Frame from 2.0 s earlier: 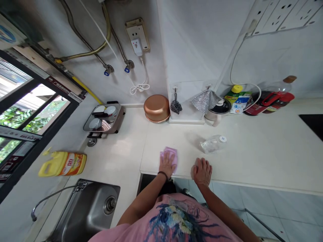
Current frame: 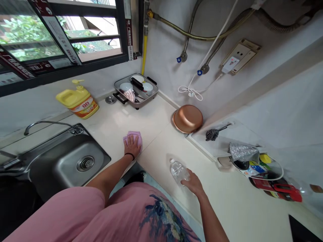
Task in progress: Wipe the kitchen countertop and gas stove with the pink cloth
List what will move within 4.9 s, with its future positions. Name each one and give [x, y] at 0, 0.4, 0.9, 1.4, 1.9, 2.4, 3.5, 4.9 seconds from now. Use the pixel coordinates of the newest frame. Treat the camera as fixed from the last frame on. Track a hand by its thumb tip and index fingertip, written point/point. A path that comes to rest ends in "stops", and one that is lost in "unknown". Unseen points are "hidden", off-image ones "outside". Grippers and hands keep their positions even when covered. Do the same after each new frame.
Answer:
pink cloth: [134, 140] [137, 141] [183, 174] [157, 139] [195, 157] [197, 156] [188, 188] [204, 174]
clear plastic bottle: [211, 191] [209, 191] [227, 209] stops

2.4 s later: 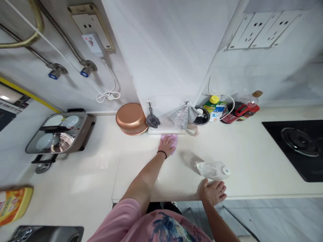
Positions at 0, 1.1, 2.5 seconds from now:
pink cloth: [170, 141] [180, 176] [185, 151]
left hand: [174, 148]/[173, 139] [184, 190]/[184, 175] [189, 159]/[190, 150]

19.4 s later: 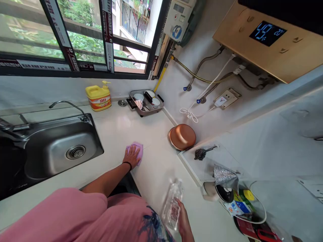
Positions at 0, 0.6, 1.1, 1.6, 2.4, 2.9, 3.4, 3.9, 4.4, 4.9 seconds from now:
pink cloth: [135, 151] [134, 151] [164, 182] [157, 155] [189, 204] [162, 151] [174, 165] [180, 214] [158, 161] [144, 170]
clear plastic bottle: [172, 205] [181, 209] [197, 232] outside stops
left hand: [140, 157]/[138, 149] [139, 158]/[138, 149] [164, 196]/[168, 185] [159, 164]/[160, 156] [186, 218]/[193, 211] [163, 158]/[164, 150] [175, 171]/[177, 163] [174, 227]/[183, 219] [157, 167]/[160, 160] [143, 179]/[147, 170]
right hand: [178, 199]/[174, 203] [184, 210]/[184, 207] unknown

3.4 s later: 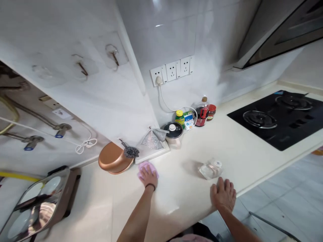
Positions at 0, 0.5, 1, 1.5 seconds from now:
pink cloth: [147, 171] [187, 180] [136, 198] [140, 224]
left hand: [153, 173]/[148, 166] [195, 193]/[191, 177] [142, 202]/[137, 193] [149, 229]/[142, 217]

